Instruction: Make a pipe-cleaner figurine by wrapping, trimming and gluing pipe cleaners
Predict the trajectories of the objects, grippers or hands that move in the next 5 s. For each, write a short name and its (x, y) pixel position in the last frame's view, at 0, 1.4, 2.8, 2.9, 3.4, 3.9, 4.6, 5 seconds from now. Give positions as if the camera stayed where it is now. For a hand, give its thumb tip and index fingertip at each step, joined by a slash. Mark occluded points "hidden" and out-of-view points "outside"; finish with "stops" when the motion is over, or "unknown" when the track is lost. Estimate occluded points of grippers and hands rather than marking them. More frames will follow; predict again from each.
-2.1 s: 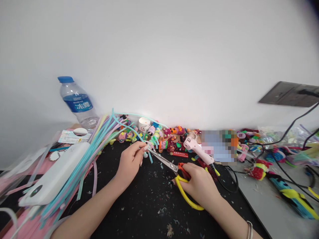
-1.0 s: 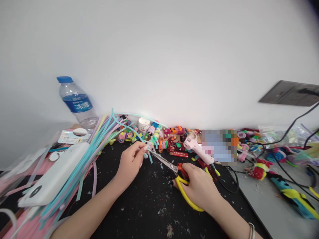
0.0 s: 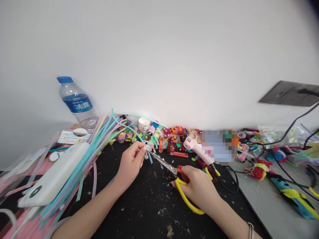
scissors with yellow and red handles: (176, 173) (177, 169) (182, 164) (183, 164) (181, 168) (177, 166) (176, 170) (176, 169)
short light-teal pipe cleaner piece: (149, 149) (150, 155) (151, 155) (151, 155) (163, 166) (152, 151) stops
left hand: (146, 147)/(147, 154) (148, 150)/(141, 158) (147, 148)/(141, 157) (148, 148)/(142, 157) (159, 160)/(158, 167) (150, 151)/(152, 153) (150, 150)/(152, 154) (153, 150)/(153, 155)
right hand: (175, 180)/(185, 182) (179, 177)/(182, 170) (179, 172)/(190, 172) (179, 171)/(189, 171) (178, 173)/(182, 174) (177, 175)/(183, 169) (175, 179)/(186, 179) (175, 178)/(186, 179)

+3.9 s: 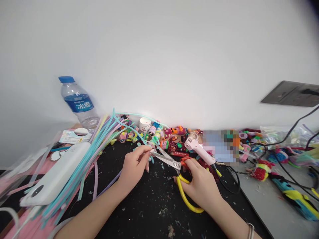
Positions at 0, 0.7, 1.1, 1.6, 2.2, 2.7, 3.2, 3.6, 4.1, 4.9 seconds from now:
scissors with yellow and red handles: (178, 167) (177, 170) (178, 169) (177, 171) (177, 171) (178, 172) (178, 173) (182, 168) (176, 171) (185, 167)
short light-teal pipe cleaner piece: (154, 151) (153, 151) (153, 153) (153, 153) (153, 152) (153, 152) (153, 153) (159, 157) (171, 175) (172, 174)
left hand: (151, 152)/(153, 153) (151, 151)/(153, 155) (154, 150)/(154, 155) (153, 149)/(152, 157) (153, 150)/(153, 158) (153, 150)/(152, 158) (152, 150)/(152, 157) (155, 151)/(154, 157) (171, 174)/(169, 182) (169, 173)/(170, 181)
right hand: (178, 175)/(184, 169) (177, 179)/(187, 179) (176, 179)/(187, 179) (175, 179)/(186, 180) (176, 180)/(187, 180) (175, 181)/(186, 181) (175, 181)/(187, 183) (178, 174)/(187, 179) (171, 182)/(173, 177) (174, 172)/(177, 167)

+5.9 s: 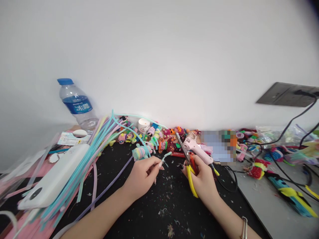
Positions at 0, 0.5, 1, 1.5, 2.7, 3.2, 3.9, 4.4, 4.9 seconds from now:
scissors with yellow and red handles: (188, 163) (182, 163) (184, 164) (184, 168) (184, 169) (184, 170) (184, 171) (184, 170) (184, 164)
short light-teal pipe cleaner piece: (166, 157) (157, 152) (158, 148) (158, 150) stops
left hand: (160, 165)/(163, 170) (150, 154)/(151, 158) (146, 151)/(153, 150) (145, 152)/(153, 152) (144, 153)/(154, 153) (144, 153)/(154, 153) (144, 153)/(154, 152) (144, 154)/(154, 152) (149, 153)/(148, 159)
right hand: (181, 167)/(187, 167) (181, 169)/(186, 169) (182, 172)/(188, 170) (184, 178)/(192, 177) (186, 180)/(195, 179) (185, 180)/(195, 180) (183, 180)/(195, 181) (183, 178)/(195, 180) (185, 171)/(188, 165)

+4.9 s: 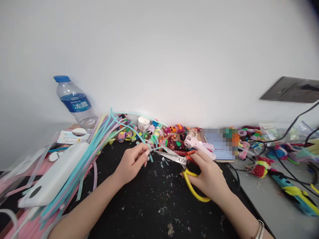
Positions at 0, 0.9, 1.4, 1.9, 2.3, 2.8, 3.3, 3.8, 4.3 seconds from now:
scissors with yellow and red handles: (185, 162) (183, 165) (182, 166) (184, 163) (184, 164) (191, 161) (187, 172) (182, 175) (188, 166)
short light-teal pipe cleaner piece: (156, 149) (155, 156) (154, 156) (153, 153) (157, 152) (171, 165) (174, 179) (172, 182) (176, 185)
left hand: (148, 152)/(148, 158) (149, 154)/(147, 161) (149, 152)/(146, 160) (147, 150)/(146, 157) (151, 152)/(151, 158) (163, 169)/(164, 174) (171, 184)/(172, 186) (174, 187)/(170, 190) (174, 193)/(172, 192)
right hand: (185, 170)/(188, 163) (187, 171)/(186, 162) (186, 172)/(186, 166) (186, 172)/(188, 163) (185, 171)/(188, 166) (184, 168)/(188, 166) (178, 177)/(175, 172) (174, 183)/(173, 177) (177, 179)/(177, 173)

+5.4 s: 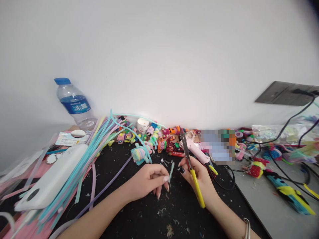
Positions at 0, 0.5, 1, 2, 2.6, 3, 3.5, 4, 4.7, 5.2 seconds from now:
scissors with yellow and red handles: (190, 165) (181, 166) (174, 171) (173, 171) (173, 167) (172, 167) (172, 168) (174, 167) (179, 163) (174, 164)
short light-teal pipe cleaner piece: (171, 171) (158, 149) (157, 151) (157, 153) (159, 154) (162, 157) (161, 155) (162, 155) (162, 151) (164, 155)
left hand: (171, 177)/(167, 183) (160, 157)/(160, 161) (161, 157)/(160, 163) (162, 160)/(162, 168) (161, 158)/(161, 165) (161, 160)/(160, 166) (161, 161)/(160, 167) (163, 162)/(160, 170) (163, 162)/(160, 168) (164, 164)/(163, 169)
right hand: (179, 169)/(181, 167) (178, 174)/(187, 175) (173, 179)/(182, 180) (172, 179)/(182, 182) (172, 180)/(178, 176) (174, 177)/(177, 175) (173, 179)/(178, 177) (174, 176)/(179, 177) (177, 173)/(182, 170) (173, 175)/(179, 173)

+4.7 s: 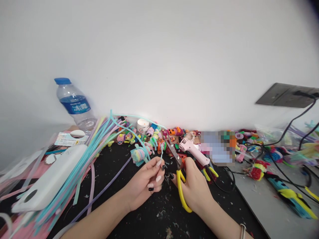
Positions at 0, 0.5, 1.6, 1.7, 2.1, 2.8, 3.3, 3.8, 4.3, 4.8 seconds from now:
scissors with yellow and red handles: (179, 164) (174, 165) (173, 166) (173, 166) (173, 166) (174, 170) (174, 171) (174, 170) (176, 170) (182, 164)
short light-teal pipe cleaner piece: (162, 153) (164, 157) (161, 154) (161, 154) (161, 154) (163, 158) (164, 159) (162, 157) (162, 155) (159, 151)
right hand: (177, 174)/(182, 172) (173, 176)/(179, 175) (172, 177)/(177, 173) (172, 177)/(177, 173) (172, 178)/(178, 174) (173, 180)/(179, 179) (174, 180)/(179, 181) (172, 179)/(180, 182) (172, 176)/(181, 182) (175, 176)/(184, 174)

